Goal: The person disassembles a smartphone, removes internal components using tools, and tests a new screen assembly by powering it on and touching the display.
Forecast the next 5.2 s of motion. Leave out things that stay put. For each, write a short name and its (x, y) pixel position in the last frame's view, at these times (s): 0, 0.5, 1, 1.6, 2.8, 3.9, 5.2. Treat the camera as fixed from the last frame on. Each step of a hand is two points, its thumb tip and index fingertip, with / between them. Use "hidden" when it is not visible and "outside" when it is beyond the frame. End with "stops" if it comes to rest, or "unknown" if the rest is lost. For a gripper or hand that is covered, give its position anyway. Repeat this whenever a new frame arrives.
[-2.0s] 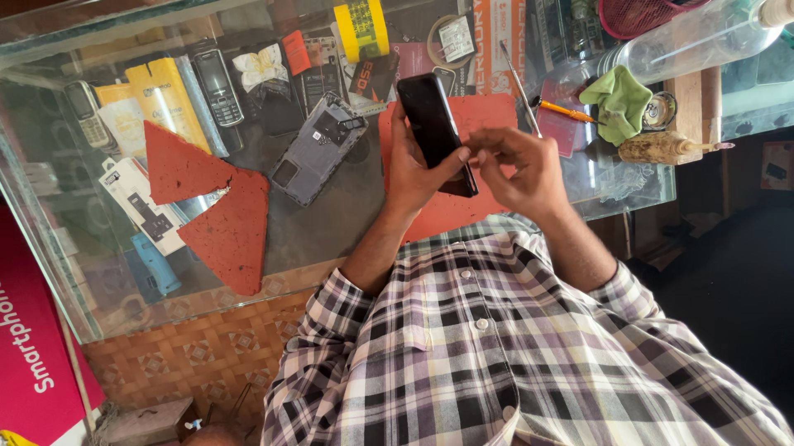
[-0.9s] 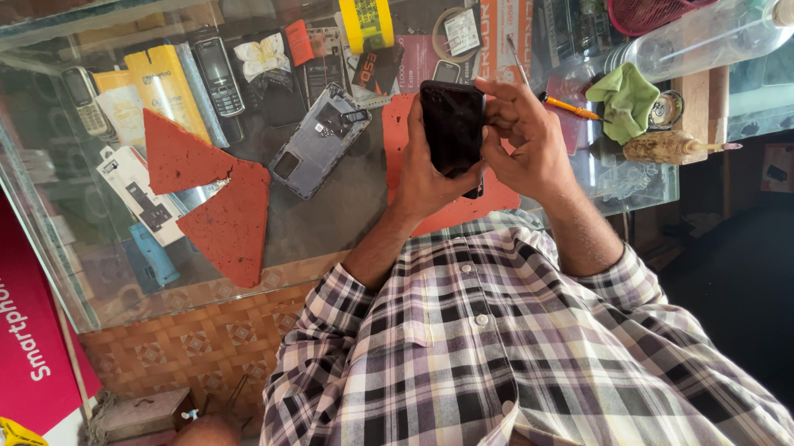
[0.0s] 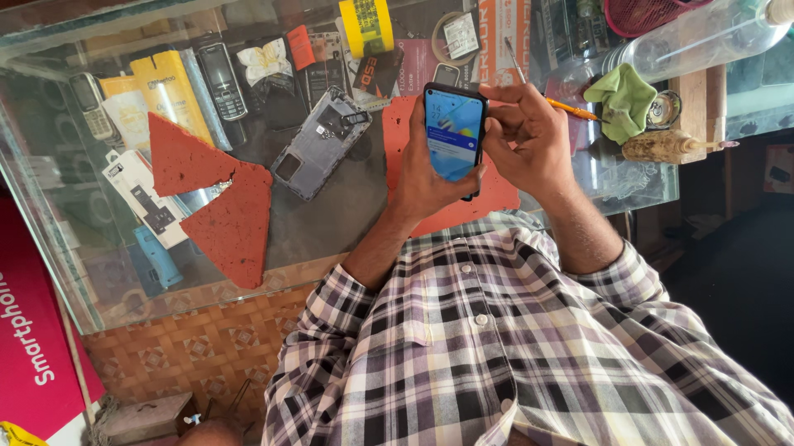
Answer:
smartphone with exposed back: (453, 136) (458, 141) (460, 137) (358, 140) (339, 178) (430, 153) (440, 157)
black plastic phone midframe: hidden hidden hidden (351, 123) (329, 162) (429, 137) (442, 140)
left hand: (481, 167)/(423, 88) (476, 174)/(433, 93) (478, 174)/(438, 83) (319, 125)/(356, 80) (276, 176)/(335, 115) (399, 137)/(438, 105) (409, 136)/(445, 120)
right hand: (490, 121)/(488, 92) (503, 124)/(488, 101) (504, 115)/(491, 98) (455, 207)/(454, 198) (398, 102)/(390, 98) (446, 158)/(431, 137) (449, 141)/(443, 141)

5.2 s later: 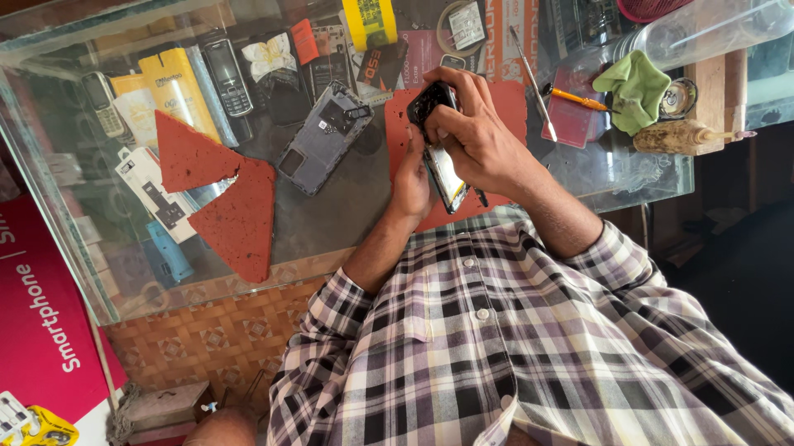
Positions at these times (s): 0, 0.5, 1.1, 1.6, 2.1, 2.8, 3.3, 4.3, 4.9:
smartphone with exposed back: (439, 151) (430, 151) (427, 156) (430, 156) (441, 174) (442, 175) (442, 176) (416, 160) (443, 173)
black plastic phone midframe: (439, 134) (512, 120) (547, 42) (562, 57) stops
left hand: (408, 130)/(445, 113) (429, 135)/(436, 106) (369, 122)/(415, 83) (436, 153)/(422, 113) (448, 151)/(415, 148) (442, 146)/(423, 142) (442, 145)/(422, 144) (353, 120)/(416, 87) (432, 148)/(442, 134)
right hand: (447, 135)/(440, 134) (535, 80)/(531, 43) (511, 82)/(513, 59) (466, 186)/(471, 168) (470, 172)/(476, 179) (468, 171)/(480, 181) (467, 170)/(484, 180) (452, 205)/(454, 199) (469, 215)/(492, 208)

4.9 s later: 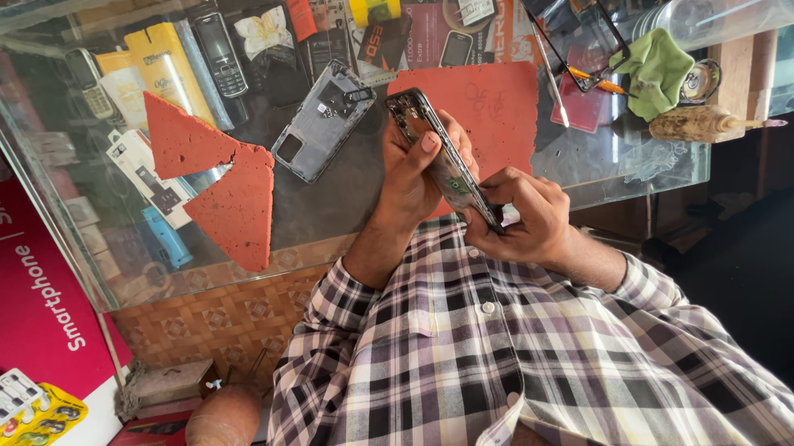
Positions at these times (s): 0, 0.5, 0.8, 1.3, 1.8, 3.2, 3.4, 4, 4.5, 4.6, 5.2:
smartphone with exposed back: (444, 161) (440, 167) (440, 164) (444, 166) (452, 182) (450, 180) (452, 180) (460, 185) (458, 184) (455, 180) (410, 161)
left hand: (432, 135)/(443, 119) (435, 149)/(425, 114) (449, 153)/(425, 115) (459, 155)/(428, 119) (453, 173)/(438, 140) (466, 172)/(437, 135) (469, 173)/(442, 141) (475, 177)/(448, 159) (470, 176)/(442, 160) (457, 167)/(440, 153) (345, 122)/(435, 88)
right hand: (471, 205)/(494, 198) (479, 209)/(493, 189) (478, 175)/(490, 164) (490, 166)/(497, 166) (495, 195)/(498, 186) (499, 180)/(498, 180) (497, 179)/(500, 183) (502, 183)/(512, 193) (494, 180)/(509, 190) (503, 175)/(504, 185) (479, 170)/(474, 189)

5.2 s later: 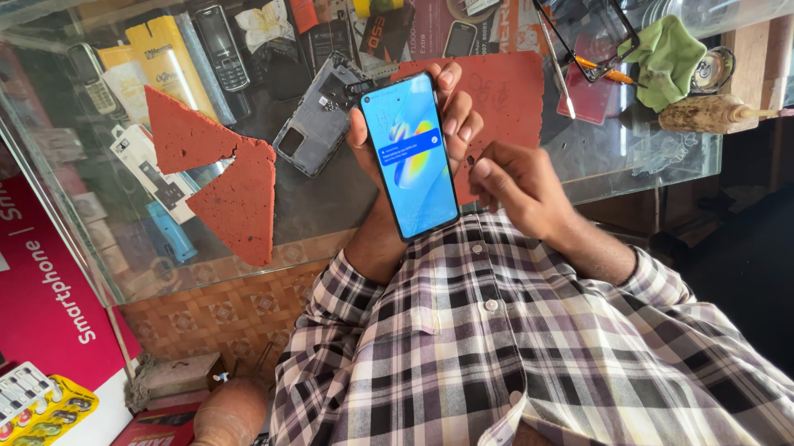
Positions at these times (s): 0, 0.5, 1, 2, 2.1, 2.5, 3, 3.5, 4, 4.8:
smartphone with exposed back: (411, 156) (426, 126) (440, 156) (448, 164) (448, 163) (451, 163) (453, 162) (451, 127) (468, 124) (465, 128)
left hand: (345, 116)/(436, 81) (349, 91)/(440, 56) (441, 118)/(432, 111) (462, 124)/(433, 127) (462, 123)/(435, 125) (464, 125)/(438, 126) (464, 123)/(443, 121) (404, 87)/(429, 79) (432, 148)/(446, 82) (443, 159)/(448, 73)
right hand: (482, 164)/(478, 183) (471, 187)/(467, 183) (485, 165)/(485, 165) (480, 155)/(491, 167) (480, 156)/(492, 167) (482, 154)/(493, 165) (484, 153)/(495, 164) (469, 176)/(471, 122) (497, 181)/(487, 118) (507, 191)/(479, 108)

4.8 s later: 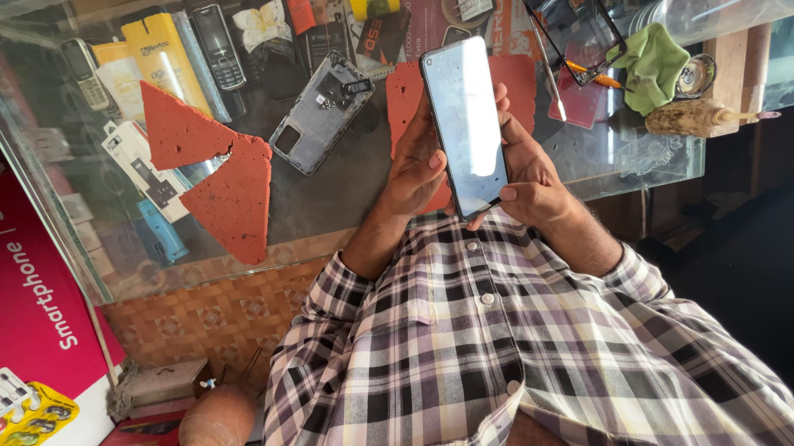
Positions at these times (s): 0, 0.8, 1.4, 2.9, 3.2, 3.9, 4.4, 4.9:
smartphone with exposed back: (465, 126) (466, 132) (458, 155) (456, 117) (453, 118) (497, 118) (518, 107) (479, 103)
left hand: (444, 156)/(449, 73) (425, 132)/(468, 89) (397, 118)/(455, 119) (484, 174)/(461, 87) (484, 177)/(468, 110) (497, 178)/(453, 111) (515, 178)/(470, 107) (504, 165)/(492, 129)
right hand: (506, 188)/(478, 108) (497, 178)/(475, 125) (505, 142)/(502, 125) (497, 161)/(497, 163) (498, 151)/(499, 158) (496, 135)/(508, 88) (514, 123)/(539, 76) (533, 126)/(524, 111)

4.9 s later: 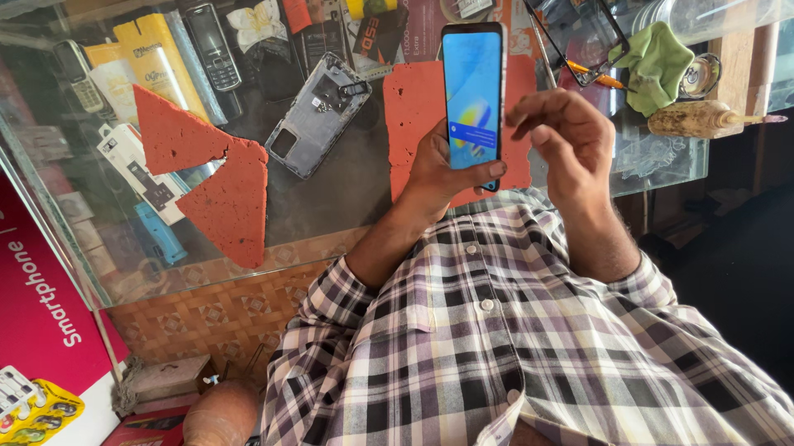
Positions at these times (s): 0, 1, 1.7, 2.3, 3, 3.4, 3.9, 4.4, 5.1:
smartphone with exposed back: (474, 104) (466, 108) (465, 107) (463, 108) (483, 106) (497, 113) (490, 108) (501, 112) (502, 117)
left hand: (500, 167)/(488, 130) (497, 168)/(486, 140) (498, 166)/(485, 138) (497, 165)/(484, 138) (513, 173)/(476, 121) (518, 183)/(480, 130) (518, 185)/(472, 121) stops
right hand: (529, 128)/(520, 113) (502, 147)/(506, 160) (503, 143)/(508, 159) (499, 143)/(509, 159) (501, 132)/(511, 96) (525, 81)/(527, 107) (518, 100)/(516, 96) (512, 79)/(541, 112) (537, 63)/(534, 106)

